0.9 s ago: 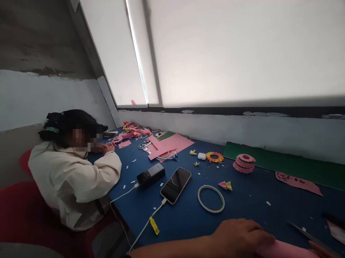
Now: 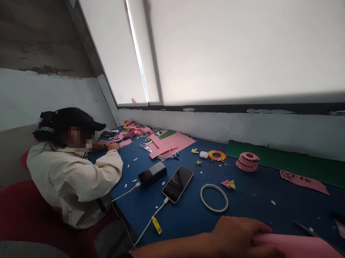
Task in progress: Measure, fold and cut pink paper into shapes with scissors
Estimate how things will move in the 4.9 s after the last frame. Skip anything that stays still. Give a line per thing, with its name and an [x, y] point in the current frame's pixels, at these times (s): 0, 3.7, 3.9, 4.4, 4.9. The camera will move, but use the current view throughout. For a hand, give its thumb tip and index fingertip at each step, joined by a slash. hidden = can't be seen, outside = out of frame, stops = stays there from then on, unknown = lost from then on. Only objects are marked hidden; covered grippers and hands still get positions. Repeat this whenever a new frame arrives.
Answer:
pink paper sheet with stepped cut edge: [296, 247] hidden hidden outside outside
clear plastic ruler: hidden hidden hidden [154, 144] [255, 205]
left hand: outside/[277, 232] [129, 147]/[130, 148] unknown

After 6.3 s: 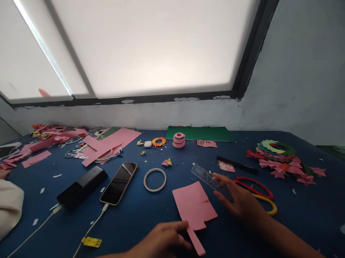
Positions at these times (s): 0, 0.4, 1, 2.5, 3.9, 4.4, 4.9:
pink paper sheet with stepped cut edge: [194, 206] [203, 218] [217, 237] [220, 231] [216, 230] [218, 229] [222, 244]
clear plastic ruler: [211, 181] [214, 181] [217, 216] [216, 210] [215, 210] [216, 210] [214, 201]
right hand: [217, 191]/[212, 175] [220, 190]/[212, 178] [223, 222]/[210, 219] [225, 217]/[210, 213] [225, 222]/[210, 212] [227, 222]/[214, 210] [230, 210]/[213, 200]

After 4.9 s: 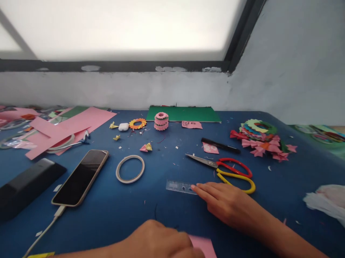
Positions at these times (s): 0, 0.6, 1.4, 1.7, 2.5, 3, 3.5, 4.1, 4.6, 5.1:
pink paper sheet with stepped cut edge: [201, 247] [180, 217] [184, 215] [183, 210] [183, 206] [182, 204] stops
clear plastic ruler: [194, 189] [216, 157] [185, 194] [185, 192] stops
left hand: [196, 255]/[203, 253] [164, 198]/[171, 189] [181, 233]/[180, 208] [175, 217]/[180, 205] [175, 224]/[185, 212] [174, 217]/[181, 204] stops
right hand: [209, 198]/[193, 188] [228, 169]/[221, 157] [200, 201]/[183, 200] [202, 201]/[183, 196] [205, 199]/[187, 198] [202, 202]/[183, 194] [201, 207]/[185, 197] [202, 210]/[186, 201] [200, 205]/[184, 196] [195, 195]/[183, 197]

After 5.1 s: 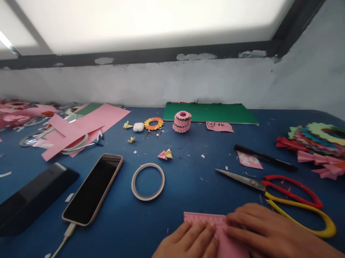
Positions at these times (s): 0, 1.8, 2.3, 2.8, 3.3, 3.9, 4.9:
pink paper sheet with stepped cut edge: [222, 242] hidden [221, 250] [222, 254] [223, 246] [225, 249] [226, 255]
clear plastic ruler: [226, 223] hidden [239, 236] [215, 223] [210, 219] [204, 219] [198, 217]
blue and silver drawing compass with pen: [93, 142] hidden [168, 77] [220, 184] [222, 194] [224, 196] [225, 205]
left hand: outside/[218, 239] [210, 244]/[207, 238] outside/[214, 241] outside/[217, 236] [214, 256]/[218, 237] outside/[219, 236] outside/[219, 234]
right hand: [246, 237]/[223, 232] [83, 154]/[84, 150] [152, 91]/[145, 86] [203, 195]/[202, 210] [197, 200]/[213, 216] [198, 203]/[216, 218] [198, 210]/[209, 223]

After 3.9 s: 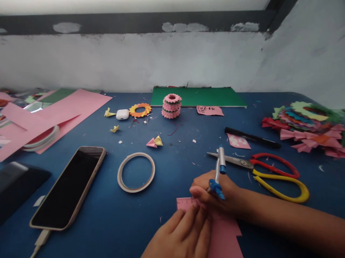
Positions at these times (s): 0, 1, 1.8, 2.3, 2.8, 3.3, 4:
pink paper sheet with stepped cut edge: [218, 231] [219, 235] [218, 237] [218, 237] [210, 230] [201, 223] [200, 194]
clear plastic ruler: [197, 204] [190, 203] [194, 204] [193, 204] [246, 246] [234, 238] outside
blue and silver drawing compass with pen: [217, 179] [218, 188] [218, 181] [219, 180] [200, 151] [206, 159] [206, 159]
left hand: [209, 243]/[212, 219] [219, 255]/[212, 217] [217, 256]/[214, 218] outside/[213, 218] outside/[227, 251] [183, 216]/[191, 194] [207, 251]/[190, 220]
right hand: [191, 191]/[209, 202] [191, 197]/[203, 208] [191, 194]/[209, 204] [192, 191]/[208, 203] [207, 146]/[205, 147] outside/[228, 246] outside

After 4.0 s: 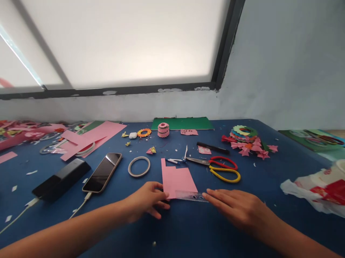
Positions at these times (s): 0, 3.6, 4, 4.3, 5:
clear plastic ruler: [202, 197] hidden [190, 189] stops
blue and silver drawing compass with pen: [181, 159] [181, 159] [174, 147] [176, 149] [184, 171]
right hand: [224, 204]/[205, 198] [193, 163]/[187, 163] [178, 151]/[186, 154] [171, 164]/[175, 167] [176, 183]/[175, 183]

